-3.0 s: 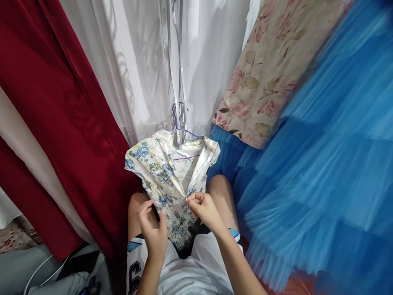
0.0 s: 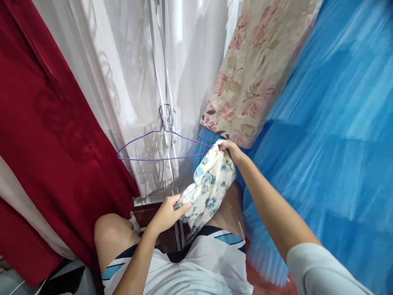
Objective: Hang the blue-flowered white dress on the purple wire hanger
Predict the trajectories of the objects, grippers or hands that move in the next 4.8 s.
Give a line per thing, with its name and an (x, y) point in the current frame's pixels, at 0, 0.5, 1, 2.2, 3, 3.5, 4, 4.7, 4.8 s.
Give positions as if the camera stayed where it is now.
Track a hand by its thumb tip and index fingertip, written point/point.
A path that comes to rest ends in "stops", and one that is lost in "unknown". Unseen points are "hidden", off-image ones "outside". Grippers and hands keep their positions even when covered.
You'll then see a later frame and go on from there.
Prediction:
white dress with blue flowers: (208, 187) (169, 192) (165, 180) (103, 234) (179, 191) (171, 186) (176, 189) (171, 188) (178, 185)
purple wire hanger: (163, 145) (163, 145) (163, 145) (105, 182) (192, 149) (171, 138) (177, 140) stops
left hand: (190, 206)/(189, 208) (137, 184)/(137, 186) (120, 148)/(119, 144) (121, 146)/(138, 153) unknown
right hand: (218, 148)/(222, 150) (180, 139)/(186, 141) (182, 140)/(184, 144) (179, 185)/(170, 166) (243, 153)/(231, 154) (230, 138)/(220, 140) (199, 194)/(197, 196) (178, 193)/(181, 200) (178, 195)/(182, 202)

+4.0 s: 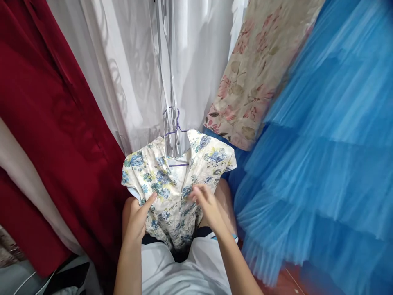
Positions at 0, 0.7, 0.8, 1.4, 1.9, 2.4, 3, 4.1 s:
white dress with blue flowers: (177, 187) (173, 186) (179, 183) (174, 179) (176, 186) (179, 173) (203, 195) (165, 186)
left hand: (156, 196)/(151, 190) (146, 195)/(132, 191) (158, 197)/(148, 192) (184, 212)/(191, 207) (177, 144)/(180, 143) (126, 154)/(127, 154) (190, 189)/(195, 189) (143, 153)/(145, 150)
right hand: (199, 192)/(198, 194) (179, 191)/(182, 198) (179, 193)/(183, 199) (187, 147)/(189, 147) (183, 144)/(187, 148) (185, 169)/(189, 174) (211, 183)/(206, 190) (189, 159)/(189, 163)

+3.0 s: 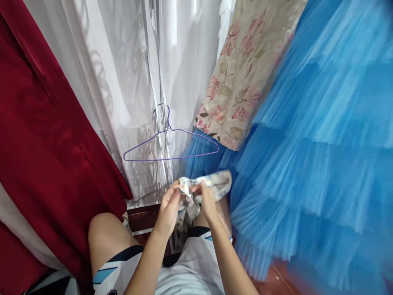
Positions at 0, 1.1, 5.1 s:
white dress with blue flowers: (195, 197) (156, 189) (157, 191)
left hand: (182, 192)/(187, 191) (131, 155)/(133, 152) (144, 212)/(154, 201)
right hand: (203, 184)/(198, 191) (180, 160)/(180, 164) (172, 203)/(174, 206)

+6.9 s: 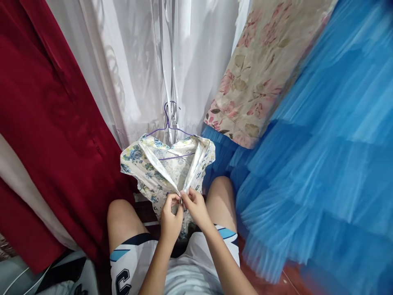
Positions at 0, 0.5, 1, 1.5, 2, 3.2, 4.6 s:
white dress with blue flowers: (170, 180) (171, 181) (169, 179) (169, 181) (169, 184) (176, 186) (177, 183)
left hand: (180, 206)/(181, 201) (179, 207)/(181, 204) (177, 206)/(178, 204) (182, 208)/(183, 209) (172, 183)/(172, 179) (134, 182)/(136, 181) (148, 181)/(148, 180)
right hand: (181, 192)/(185, 201) (180, 203)/(184, 210) (174, 197)/(180, 203) (178, 175)/(182, 186) (175, 142)/(177, 149) (180, 187)/(183, 194) (188, 138)/(193, 141)

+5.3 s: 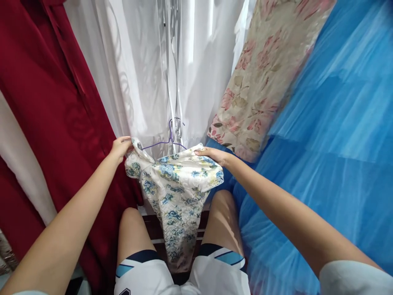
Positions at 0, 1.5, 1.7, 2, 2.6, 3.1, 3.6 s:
white dress with blue flowers: (176, 193) (159, 217) (178, 193) (177, 193) (177, 196) (175, 194) (190, 185)
purple wire hanger: (170, 149) (168, 173) (188, 144) (174, 153) (183, 153) stops
left hand: (135, 143)/(134, 141) (163, 165)/(168, 160) unknown
right hand: (194, 154)/(192, 156) (222, 172)/(214, 181) (232, 159)/(222, 162) (220, 155)/(216, 162) (182, 208)/(183, 215) (180, 211)/(182, 216) (188, 211)/(189, 218)

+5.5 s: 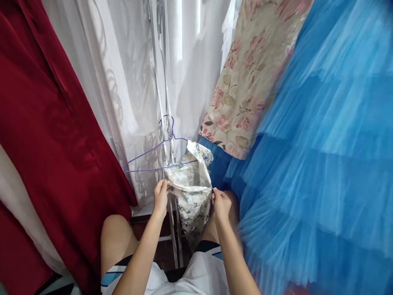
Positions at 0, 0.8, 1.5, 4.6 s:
white dress with blue flowers: (192, 190) (189, 229) (162, 196) (160, 198)
left hand: (167, 180)/(168, 183) (161, 231)/(158, 236) (147, 158)/(147, 155) unknown
right hand: (213, 189)/(212, 196) (196, 194)/(194, 194) (186, 177)/(180, 170) (171, 208)/(173, 211)

